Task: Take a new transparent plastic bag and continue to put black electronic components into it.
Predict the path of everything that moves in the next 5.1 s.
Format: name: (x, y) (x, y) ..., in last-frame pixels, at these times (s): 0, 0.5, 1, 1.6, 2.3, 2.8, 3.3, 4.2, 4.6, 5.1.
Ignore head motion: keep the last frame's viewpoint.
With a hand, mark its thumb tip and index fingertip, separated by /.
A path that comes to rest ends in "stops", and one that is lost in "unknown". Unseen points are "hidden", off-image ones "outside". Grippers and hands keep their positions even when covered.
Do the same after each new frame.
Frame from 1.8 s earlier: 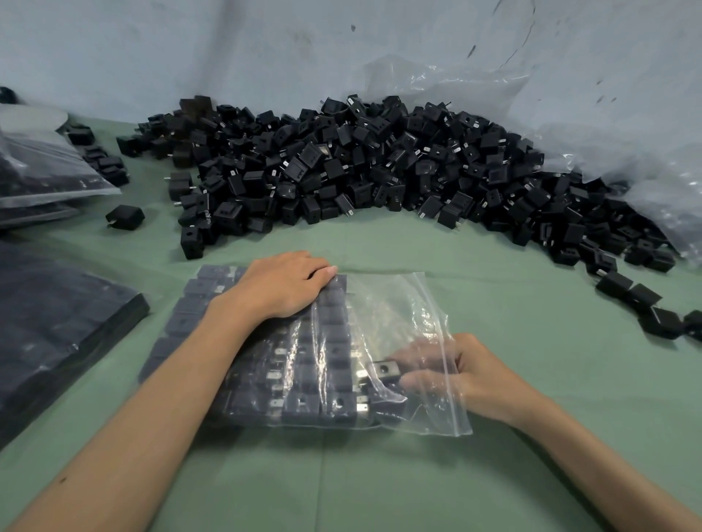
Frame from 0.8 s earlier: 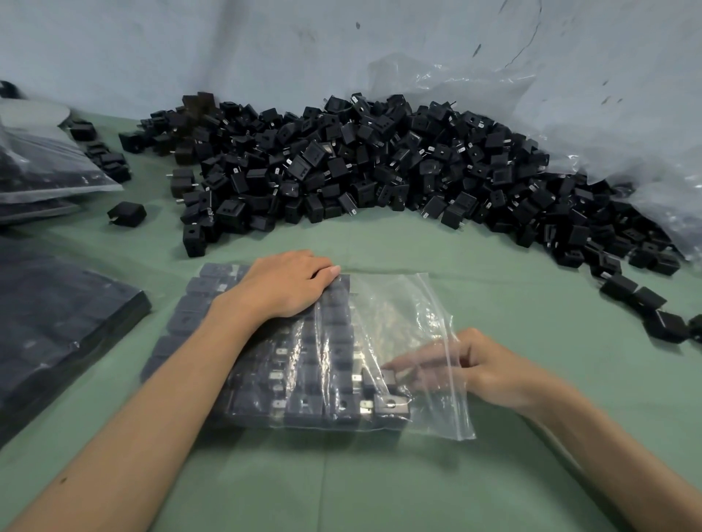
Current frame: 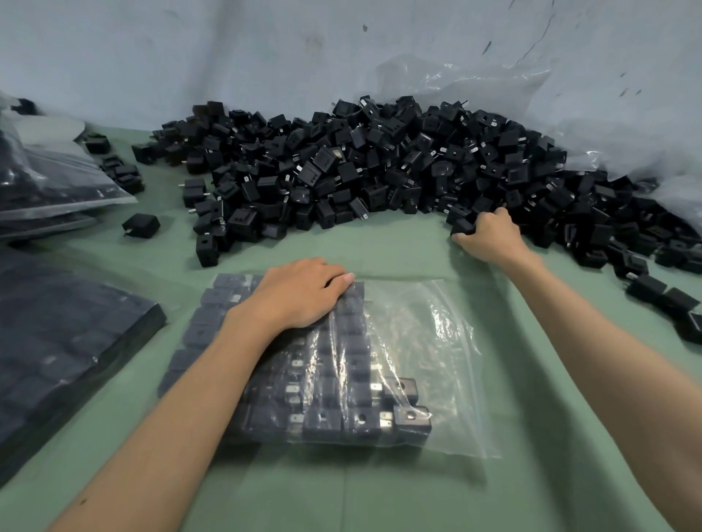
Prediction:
black plug charger: (463, 228) (466, 357) (418, 349) (408, 360) (397, 363) stops
black plug charger: (456, 215) (456, 215) (456, 215) (456, 215) (456, 215) (455, 218) (448, 221) (426, 326) (411, 332) (402, 342)
left hand: (351, 268)/(347, 281) (350, 268)/(343, 285) (351, 268)/(341, 290) (350, 268)/(342, 283) (350, 267)/(343, 282) (350, 268)/(339, 288) (350, 268)/(339, 290) (350, 268)/(334, 295) (349, 269)/(338, 291) (350, 268)/(341, 286)
right hand: (455, 236)/(476, 243) (461, 373)/(450, 349) (414, 363)/(406, 348) (416, 367)/(403, 351) (445, 378)/(403, 356) (451, 227)/(450, 207) (441, 226)/(452, 215) (420, 336)/(410, 320) (420, 329)/(402, 329) (410, 342)/(394, 336)

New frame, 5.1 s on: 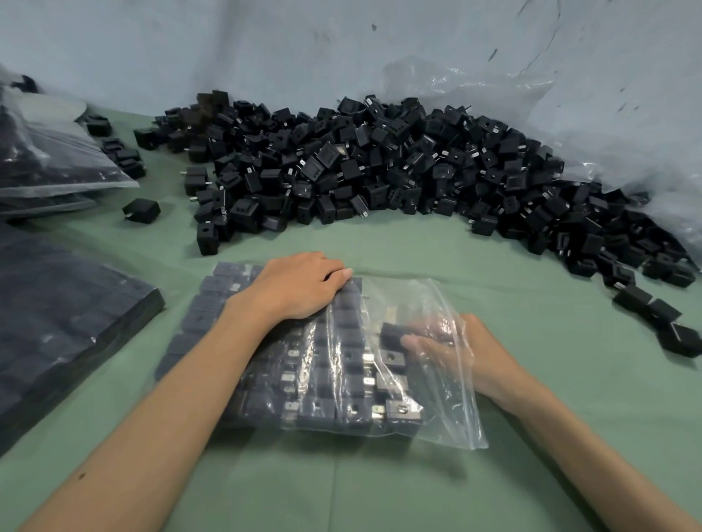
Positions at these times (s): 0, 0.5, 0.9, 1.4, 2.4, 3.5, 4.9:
black plug charger: (483, 225) (483, 225) (483, 225) (483, 225) (483, 225) (482, 224) (471, 354)
right hand: (405, 338)/(389, 332) (415, 340)/(395, 332) (414, 344)/(410, 348) (405, 336)/(394, 322) (416, 348)/(393, 348) (497, 222)/(482, 205) (454, 338)/(414, 306)

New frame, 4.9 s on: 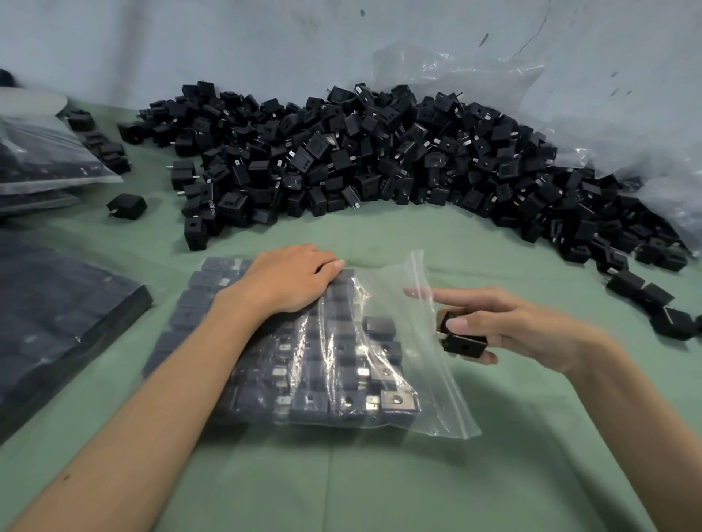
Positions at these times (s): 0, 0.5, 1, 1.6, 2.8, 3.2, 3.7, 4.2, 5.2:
black plug charger: (464, 342) (424, 307) (378, 307) stops
black plug charger: hidden hidden hidden hidden (433, 196) (477, 293) (413, 295) (377, 293) (372, 292)
right hand: (447, 327)/(407, 296) (399, 321)/(399, 280) (387, 310)/(378, 288) (423, 330)/(400, 323) (425, 207)/(440, 198) (466, 277)/(445, 283) (402, 301)/(399, 302) (398, 283)/(384, 274) (379, 285)/(366, 280)

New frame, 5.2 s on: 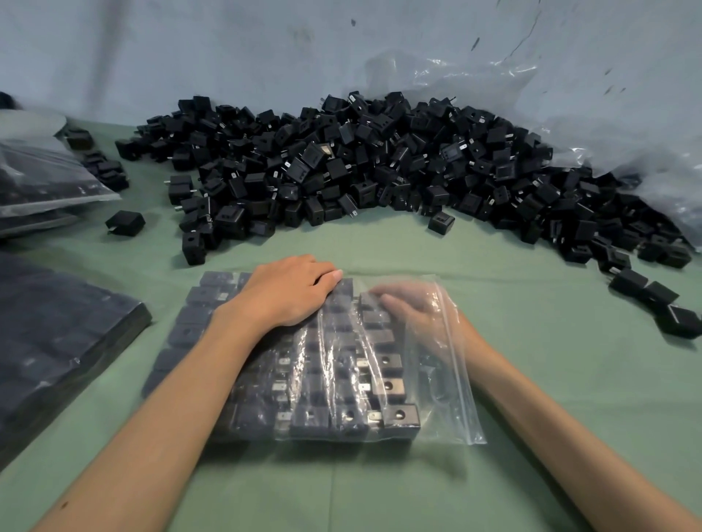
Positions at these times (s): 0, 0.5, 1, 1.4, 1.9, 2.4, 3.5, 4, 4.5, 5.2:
black plug charger: (441, 223) (441, 223) (438, 224) (466, 265) (429, 304) (397, 292) (377, 287) (373, 285) stops
left hand: (338, 266)/(330, 288) (338, 265)/(329, 289) (338, 266)/(331, 282) (340, 267)/(330, 287) (368, 283)/(361, 283) (384, 287)/(379, 281) (388, 297)/(382, 272) (386, 295)/(387, 263) (405, 275)/(391, 290) (413, 272)/(406, 284)
right hand: (378, 294)/(365, 290) (443, 326)/(408, 319) (425, 231)/(431, 226) (460, 263)/(455, 258) (419, 320)/(409, 300) (397, 302)/(395, 278) (388, 297)/(391, 295) (393, 295)/(390, 284) (395, 297)/(396, 275) (399, 299)/(388, 281)

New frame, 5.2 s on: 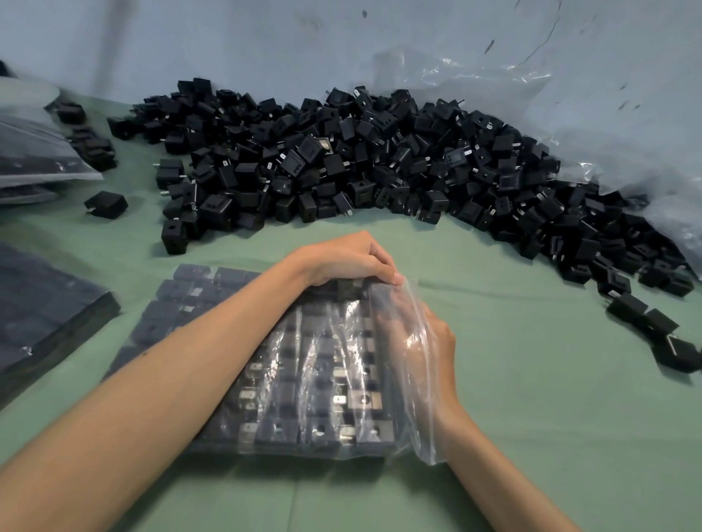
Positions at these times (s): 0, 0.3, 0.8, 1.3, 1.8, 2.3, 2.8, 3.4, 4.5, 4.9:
left hand: (404, 280)/(394, 292) (406, 281)/(398, 291) (405, 281)/(401, 291) (409, 259)/(402, 276) (369, 279)/(357, 294) (373, 281)/(373, 297) (390, 288)/(385, 293) (397, 295)/(385, 270) (403, 314)/(387, 270) (411, 311)/(403, 267)
right hand: (385, 308)/(375, 288) (378, 295)/(371, 269) (362, 305)/(361, 283) (364, 306)/(364, 293) (360, 303)/(358, 272) (358, 302)/(369, 330) (383, 297)/(378, 309) (410, 291)/(397, 305) (399, 303)/(374, 325) (404, 318)/(402, 329)

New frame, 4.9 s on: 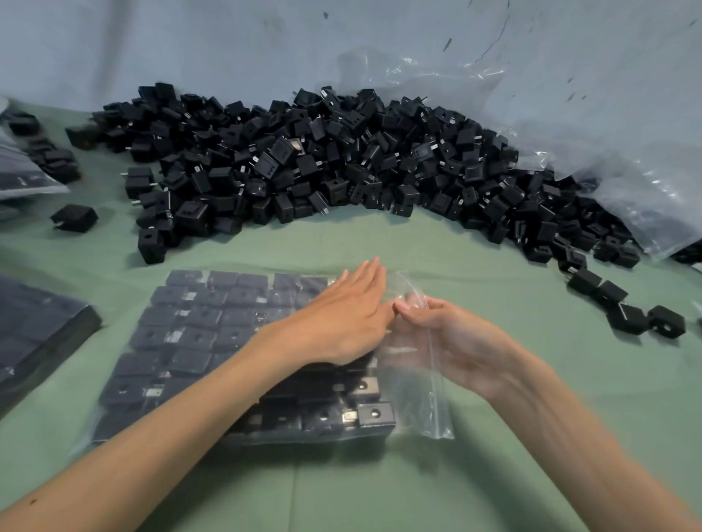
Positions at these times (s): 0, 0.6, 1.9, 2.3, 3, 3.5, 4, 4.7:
black plug charger: hidden hidden (451, 329) (441, 356) (416, 403) (413, 419) stops
left hand: (391, 300)/(381, 259) (402, 319)/(373, 267) (402, 324)/(371, 269) (401, 317)/(375, 265) (406, 328)/(380, 267) (401, 332)/(361, 271) (409, 335)/(376, 280) (415, 346)/(378, 283)
right hand: (385, 307)/(384, 316) (407, 298)/(425, 293) (421, 334)/(424, 301) (400, 356)/(394, 322) (418, 397)/(404, 384) (431, 408)/(433, 399) (429, 400)/(468, 408) (419, 281)/(433, 317)

